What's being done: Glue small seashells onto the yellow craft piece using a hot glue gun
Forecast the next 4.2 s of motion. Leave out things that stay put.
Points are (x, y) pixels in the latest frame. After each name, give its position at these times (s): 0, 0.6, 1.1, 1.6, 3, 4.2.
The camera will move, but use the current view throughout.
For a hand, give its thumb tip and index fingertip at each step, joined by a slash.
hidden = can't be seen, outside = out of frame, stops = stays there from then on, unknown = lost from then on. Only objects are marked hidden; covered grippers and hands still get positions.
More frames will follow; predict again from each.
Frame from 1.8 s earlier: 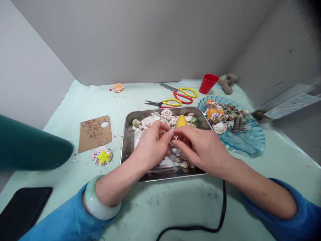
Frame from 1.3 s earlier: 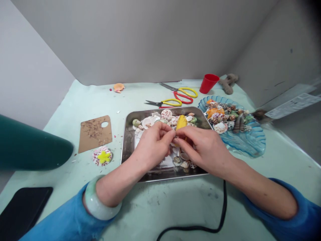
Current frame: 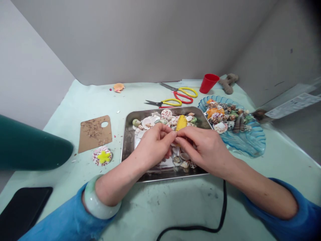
left hand: (178, 132)/(174, 135) (178, 133)/(174, 138) (178, 132)/(178, 132) (179, 137)/(180, 130) (176, 142)/(179, 134) (178, 139)/(181, 150)
right hand: (180, 139)/(177, 140) (178, 142)/(176, 141) (180, 137)/(180, 141) (182, 134)/(184, 141) (181, 136)/(189, 148) (182, 134)/(190, 146)

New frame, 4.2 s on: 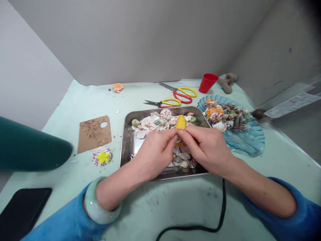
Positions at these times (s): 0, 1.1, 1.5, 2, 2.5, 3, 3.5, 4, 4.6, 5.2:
left hand: (177, 139)/(180, 150) (177, 138)/(178, 150) (178, 138)/(179, 149) (177, 138)/(176, 151) (175, 138)/(184, 144) (178, 137)/(185, 131) (174, 138)/(185, 132) (175, 137)/(182, 128) stops
right hand: (181, 134)/(189, 146) (182, 134)/(189, 146) (181, 134)/(190, 146) (180, 135)/(187, 146) (180, 136)/(184, 145) (182, 133)/(188, 144) (179, 137)/(182, 146) stops

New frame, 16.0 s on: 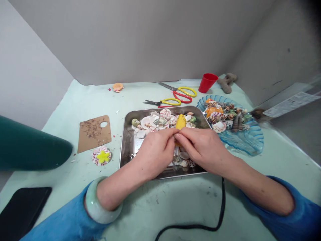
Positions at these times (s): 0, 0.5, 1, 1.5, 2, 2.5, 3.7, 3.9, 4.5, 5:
left hand: (174, 138)/(185, 135) (173, 139)/(185, 136) (173, 138)/(185, 136) (173, 139)/(184, 136) (173, 138)/(185, 137) (173, 139)/(185, 137) (174, 132)/(180, 132) (173, 133)/(182, 131) (173, 132)/(181, 129) (174, 129)/(179, 125)

